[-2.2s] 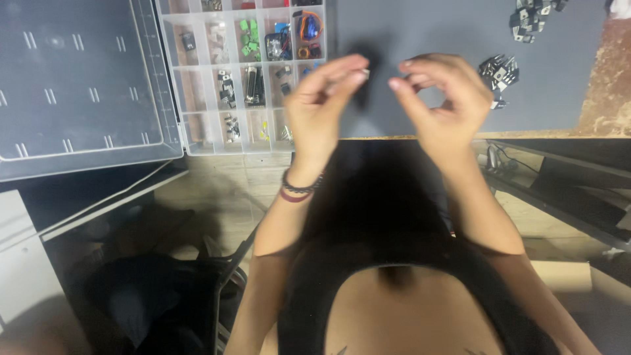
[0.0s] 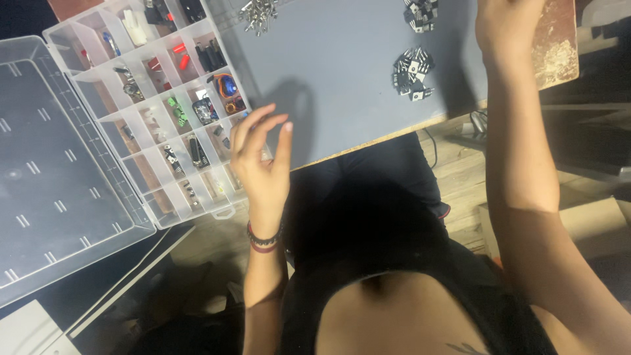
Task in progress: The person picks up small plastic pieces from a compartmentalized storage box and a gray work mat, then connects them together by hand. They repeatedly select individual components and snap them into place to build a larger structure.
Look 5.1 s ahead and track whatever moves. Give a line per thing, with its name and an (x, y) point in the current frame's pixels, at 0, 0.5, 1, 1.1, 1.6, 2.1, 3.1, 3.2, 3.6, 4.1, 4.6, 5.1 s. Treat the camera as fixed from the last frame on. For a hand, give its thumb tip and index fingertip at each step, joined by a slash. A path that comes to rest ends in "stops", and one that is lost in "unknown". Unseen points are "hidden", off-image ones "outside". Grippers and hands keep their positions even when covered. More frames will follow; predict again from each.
small black and silver component: hidden (340, 52) (312, 77) (311, 76) (316, 88) (320, 98) (320, 91) (317, 93) (306, 97) (305, 97) (302, 104) (307, 105)
left hand: (286, 123)/(287, 117) (332, 72)/(324, 43) (310, 84)/(310, 65) (306, 84)/(306, 69) (311, 94)/(309, 81) (316, 103)/(315, 89) (315, 106)/(312, 87) (312, 104)/(311, 92) (307, 103)/(304, 92) (303, 103)/(302, 96) (305, 106)/(302, 95) (307, 112)/(303, 99)

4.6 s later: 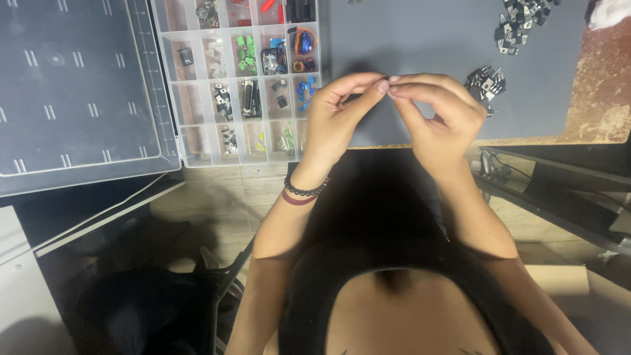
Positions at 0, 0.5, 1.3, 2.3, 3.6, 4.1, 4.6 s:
left hand: (387, 85)/(384, 74) (386, 92)/(388, 78) (306, 54)/(305, 48) (148, 7)/(141, 7) (409, 93)/(413, 90) (406, 96)/(410, 93) (401, 81)/(404, 76)
right hand: (387, 84)/(391, 89) (394, 85)/(397, 77) (413, 85)/(422, 77) (546, 36)/(555, 37) unknown

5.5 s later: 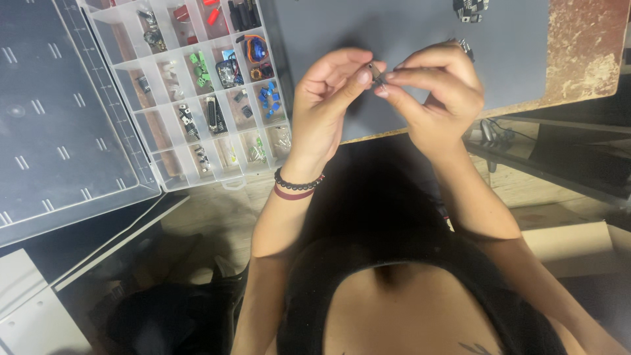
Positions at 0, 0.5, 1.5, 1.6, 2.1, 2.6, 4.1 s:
small black and silver component: (377, 76) (377, 76) (352, 76) (355, 72) (359, 68) (352, 76) (346, 82)
left hand: (368, 75)/(368, 60) (367, 74)/(365, 78) (344, 64)/(344, 95) (347, 64)/(346, 92) (349, 69)/(356, 64) (344, 70)/(344, 78) (341, 98)/(340, 82)
right hand: (374, 81)/(389, 78) (381, 73)/(380, 77) (359, 75)/(364, 70) (364, 67)/(367, 68) (367, 66)/(368, 72) (355, 79)/(360, 72) (341, 91)/(343, 90)

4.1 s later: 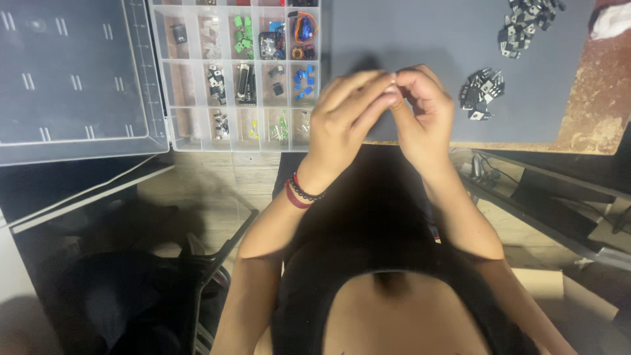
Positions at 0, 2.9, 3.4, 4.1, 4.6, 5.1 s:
left hand: (385, 95)/(389, 79) (326, 82)/(327, 76) (350, 77)/(352, 70) (423, 62)/(424, 47) (414, 54)/(416, 41) (416, 52)/(423, 35)

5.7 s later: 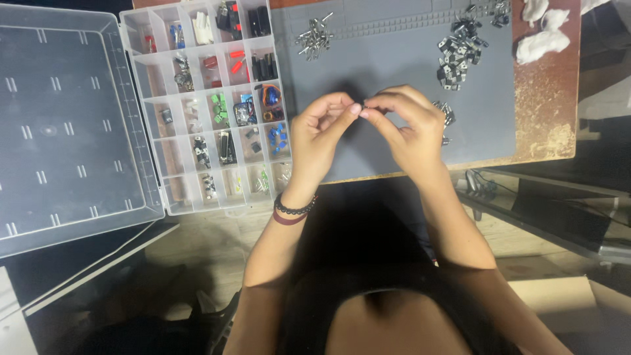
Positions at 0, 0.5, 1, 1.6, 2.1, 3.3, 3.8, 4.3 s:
small black and silver component: (362, 106) (360, 105) (354, 106) (358, 101) (359, 106) (337, 133) (312, 141) hidden
left hand: (359, 107)/(356, 103) (358, 112)/(358, 108) (353, 112)/(350, 110) (356, 107)/(353, 105) (356, 112)/(355, 108) (338, 139)/(334, 128) (311, 144)/(310, 126) (308, 148)/(305, 135)
right hand: (361, 107)/(366, 104) (363, 110)/(364, 101) (356, 110)/(358, 103) (362, 108)/(365, 99) (359, 114)/(364, 103) (336, 139)/(339, 133) (321, 141)/(321, 132) (319, 138)/(322, 128)

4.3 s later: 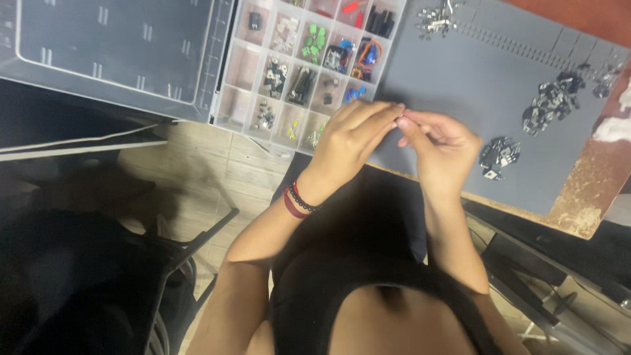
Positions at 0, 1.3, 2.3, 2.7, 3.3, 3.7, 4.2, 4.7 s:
small black and silver component: hidden hidden hidden hidden hidden hidden (449, 119) (431, 120)
left hand: (396, 121)/(403, 108) outside (317, 6)/(316, 12) (414, 126)/(414, 124) (431, 149)/(429, 148) (445, 131)/(450, 122) (448, 126)/(461, 112) (437, 129)/(444, 117)
right hand: (399, 117)/(407, 109) (423, 108)/(424, 98) (564, 128)/(566, 136) (579, 114)/(591, 108) (573, 87)/(582, 89) (564, 96)/(560, 94) (442, 121)/(441, 118) (428, 124)/(427, 118)

